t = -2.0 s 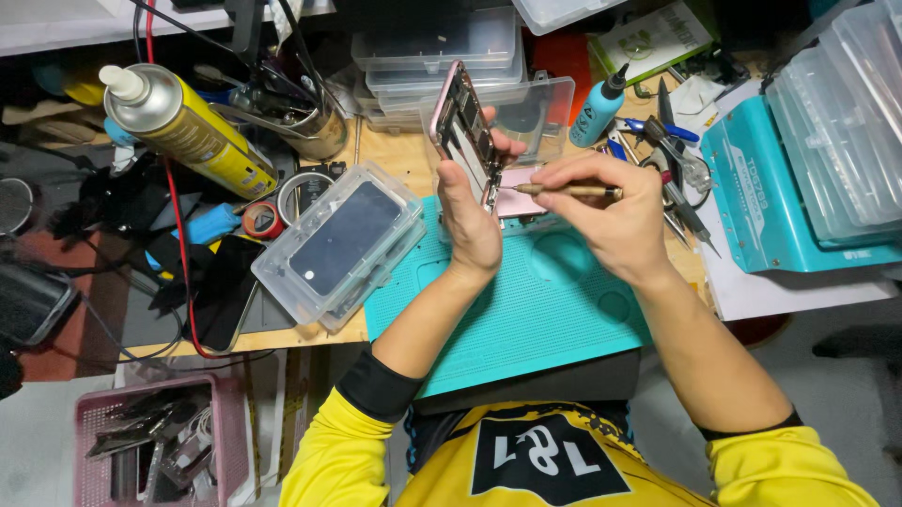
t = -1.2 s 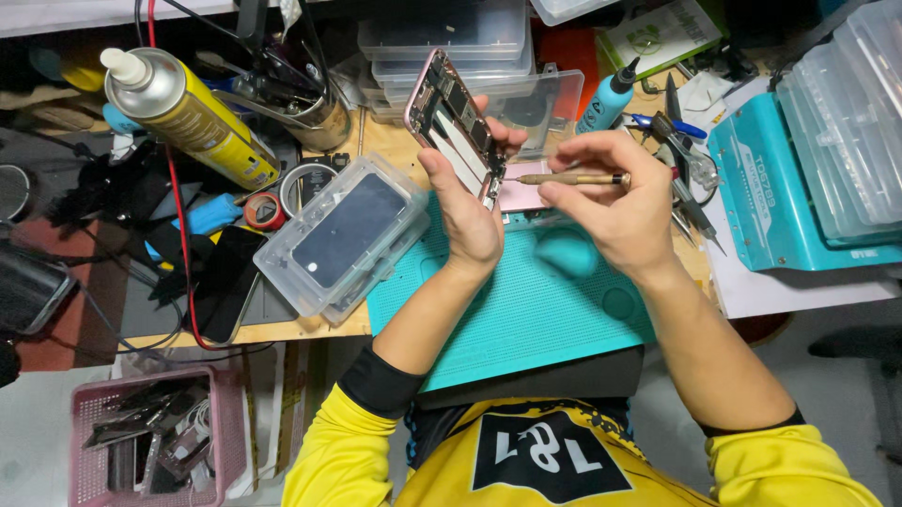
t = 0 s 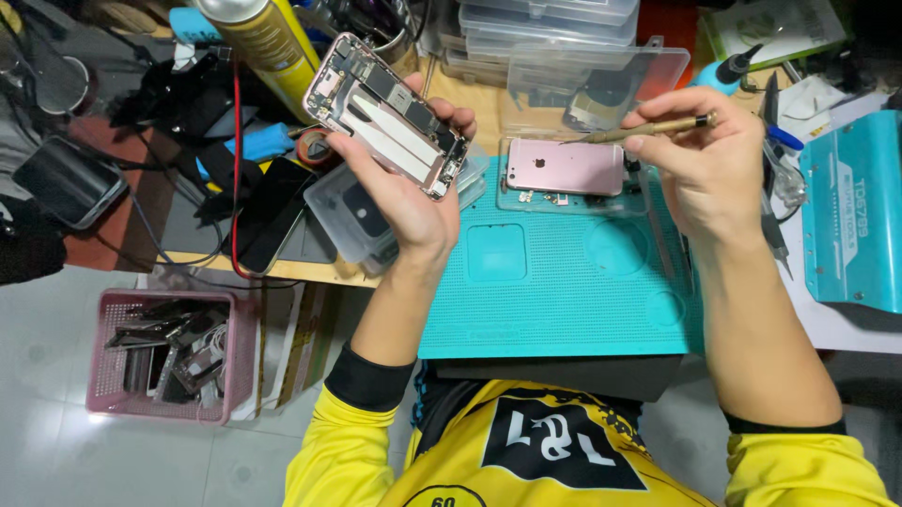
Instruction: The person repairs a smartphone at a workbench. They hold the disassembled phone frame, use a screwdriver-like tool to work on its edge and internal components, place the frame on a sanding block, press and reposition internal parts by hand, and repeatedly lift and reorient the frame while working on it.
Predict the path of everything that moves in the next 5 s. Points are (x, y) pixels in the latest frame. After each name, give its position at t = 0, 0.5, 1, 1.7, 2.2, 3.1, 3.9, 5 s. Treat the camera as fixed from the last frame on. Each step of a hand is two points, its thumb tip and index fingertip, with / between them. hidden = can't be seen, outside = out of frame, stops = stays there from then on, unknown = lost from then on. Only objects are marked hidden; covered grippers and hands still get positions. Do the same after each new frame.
opened pink phone frame with internals: (386, 115) (358, 120) (498, 82) (556, 83) (559, 81) (682, 181) (633, 94) (592, 109)
gold precision screwdriver: (641, 131) (569, 138) (666, 156) (673, 174) (674, 174) hidden (640, 200) (636, 203)
left hand: (331, 142)/(414, 81) (300, 145)/(385, 85) (433, 83)/(540, 51) (497, 82)/(602, 54) (497, 83)/(603, 52) (647, 248)/(673, 127) (599, 143)/(640, 93) (556, 131)/(622, 91)
right hand: (631, 138)/(652, 105) (555, 147)/(565, 143) (648, 162)/(686, 138) (656, 183)/(706, 145) (659, 183)/(709, 146) (643, 190)/(633, 168) (619, 195)/(614, 191) (632, 202)/(617, 190)

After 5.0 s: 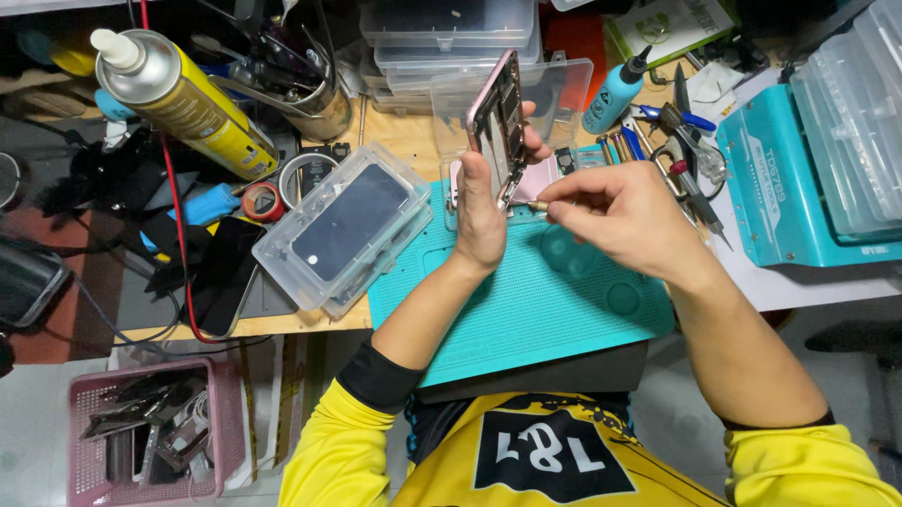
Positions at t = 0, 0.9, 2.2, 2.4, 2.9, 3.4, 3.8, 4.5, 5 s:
opened pink phone frame with internals: (498, 130) (496, 135) (429, 130) (425, 131) (552, 151) (540, 126) (527, 111) (421, 120) (399, 141)
gold precision screwdriver: (561, 207) hidden (561, 200) (598, 181) (634, 161) (651, 131) (624, 110) (569, 169) (537, 204)
left hand: (464, 157)/(525, 108) (457, 139)/(522, 115) (366, 137)/(463, 103) (371, 135)/(463, 105) (521, 118)/(587, 149) (515, 102)/(563, 129) (493, 86)/(558, 108) (357, 125)/(460, 85) (339, 159)/(438, 109)
right hand: (557, 207)/(542, 198) (607, 215)/(580, 199) (540, 202)/(531, 184) (588, 183)/(591, 166) (624, 176)/(606, 162) (640, 137)/(627, 134) (614, 122)/(608, 117) (551, 183)/(596, 142) (518, 211)/(552, 179)

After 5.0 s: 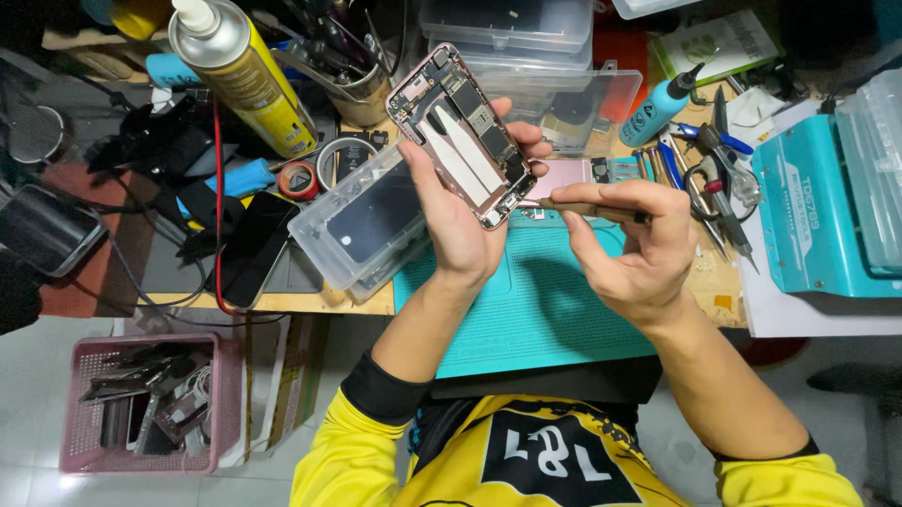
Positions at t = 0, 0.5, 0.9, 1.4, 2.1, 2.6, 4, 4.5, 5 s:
opened pink phone frame with internals: (459, 135) (460, 136) (457, 136) (493, 160) (582, 225) (536, 130) (488, 119) (486, 118) (447, 117)
gold precision screwdriver: (592, 210) (593, 214) (597, 213) (586, 207) (588, 203) (589, 201) (563, 192) (582, 196) (650, 189)
left hand: (399, 147)/(501, 109) (402, 151)/(506, 111) (403, 152)/(505, 112) (478, 227)/(528, 133) (588, 294)/(603, 157) (529, 208)/(563, 112) (457, 154)/(526, 99) (450, 152)/(523, 97) (402, 126)/(491, 91)
right hand: (569, 215)/(613, 186) (572, 221)/(616, 196) (573, 217)/(620, 194) (586, 203)/(578, 192) (605, 185)/(578, 187) (574, 199)/(569, 202) (569, 197)/(555, 195) (568, 200)/(555, 189) (628, 208)/(612, 173)

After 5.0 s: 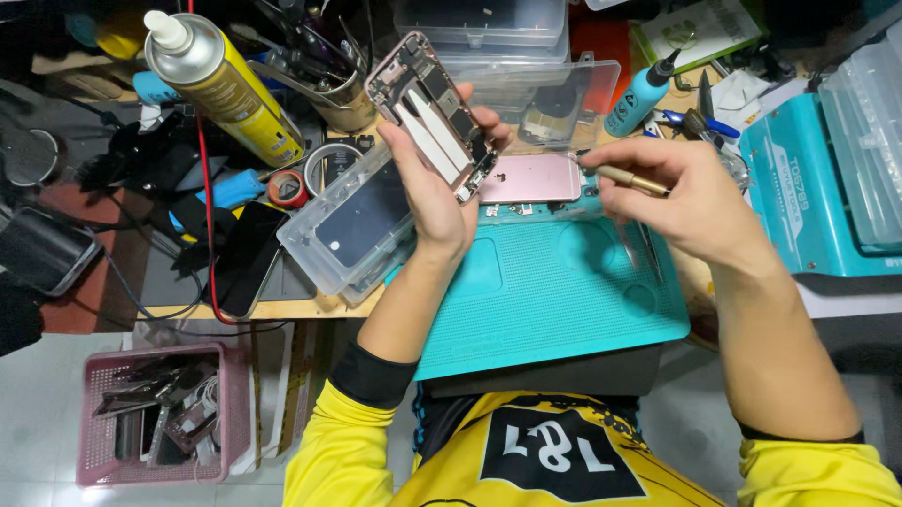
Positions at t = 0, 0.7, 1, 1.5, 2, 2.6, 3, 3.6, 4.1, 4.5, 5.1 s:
opened pink phone frame with internals: (431, 118) (469, 110) (475, 110) (486, 138) (537, 147) (530, 172) (521, 172) stops
gold precision screwdriver: (627, 177) (586, 198) (587, 196) (647, 158) (663, 150) (577, 138) (327, 197) (142, 229) (11, 252) (27, 251) hidden
red-brown sanding block: (87, 268) (87, 268) (87, 268) (87, 268) (87, 268) (87, 268) (87, 268) (55, 306) (21, 312) outside (69, 270)
black rounded rectangular device: (48, 249) (48, 249) (48, 249) (48, 249) (48, 249) (48, 249) (48, 249) (19, 247) (34, 219) (46, 221) (69, 231)
left hand: (378, 129)/(465, 90) (416, 114)/(509, 83) (424, 115)/(516, 84) (475, 122)/(497, 122) (528, 150)/(533, 127) (484, 182)/(469, 161) (286, 248)/(264, 229) (37, 315)/outside outside outside outside
right hand: (607, 198)/(590, 164) (576, 204)/(574, 190) (575, 202)/(574, 188) (631, 165)/(629, 147) (638, 161)/(644, 147) (568, 141)/(575, 138) (335, 216)/(333, 210) outside outside outside (16, 201)/(38, 243)

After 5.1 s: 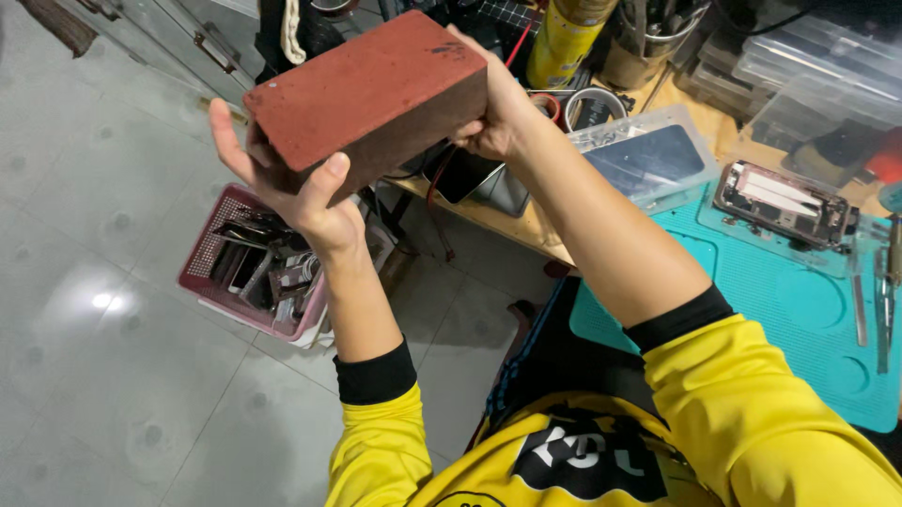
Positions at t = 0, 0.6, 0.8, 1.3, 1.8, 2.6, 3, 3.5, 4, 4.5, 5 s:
opened pink phone frame with internals: (782, 206) (782, 206) (782, 206) (782, 206) (782, 206) (767, 210) (840, 207) (785, 282) stops
gold precision screwdriver: hidden hidden hidden hidden outside (861, 211) outside outside outside outside outside
red-brown sanding block: (369, 101) (678, 144) (883, 240) (809, 359) (800, 324) (854, 302) stops
left hand: (333, 162)/(218, 108) (618, 249)/(547, 83) (776, 324)/(808, 142) (818, 441)/outside (768, 377)/(875, 296) (767, 205)/(785, 171) (831, 235)/outside (814, 325)/(857, 239) (824, 325)/(878, 251) (805, 223)/(836, 194) (776, 360)/outside
right hand: (441, 15)/(429, 60) (856, 159)/(805, 178) outside (880, 372)/(842, 365) outside (839, 218)/(856, 221) outside outside outside outside outside

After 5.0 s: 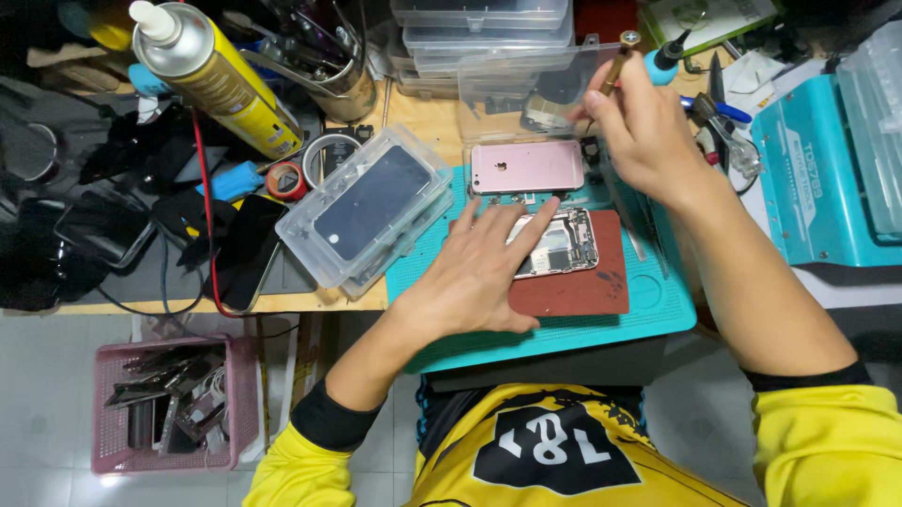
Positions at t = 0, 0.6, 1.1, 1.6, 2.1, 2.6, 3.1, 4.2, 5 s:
opened pink phone frame with internals: (540, 245) (551, 236) (533, 235) (555, 228) (539, 173) (573, 218) (574, 237) (573, 241) (566, 240)
gold precision screwdriver: (610, 80) (704, 123) (762, 130) (711, 132) (711, 153) (610, 170) (661, 145) (631, 193) (596, 199)
left hand: (532, 330)/(553, 192) (548, 318)/(567, 181) (532, 314)/(551, 183) (567, 291)/(566, 171) (567, 205)/(519, 123) (531, 245)/(479, 156) (541, 268)/(528, 171) (563, 233)/(559, 201) (566, 225)/(573, 183)
right hand: (593, 92)/(600, 89) (674, 137)/(677, 133) (723, 145)/(724, 138) (678, 150)/(678, 149) (679, 161)/(668, 151) (593, 191)/(602, 199) (634, 153)/(614, 154) (623, 205)/(658, 144) (582, 206)/(594, 153)

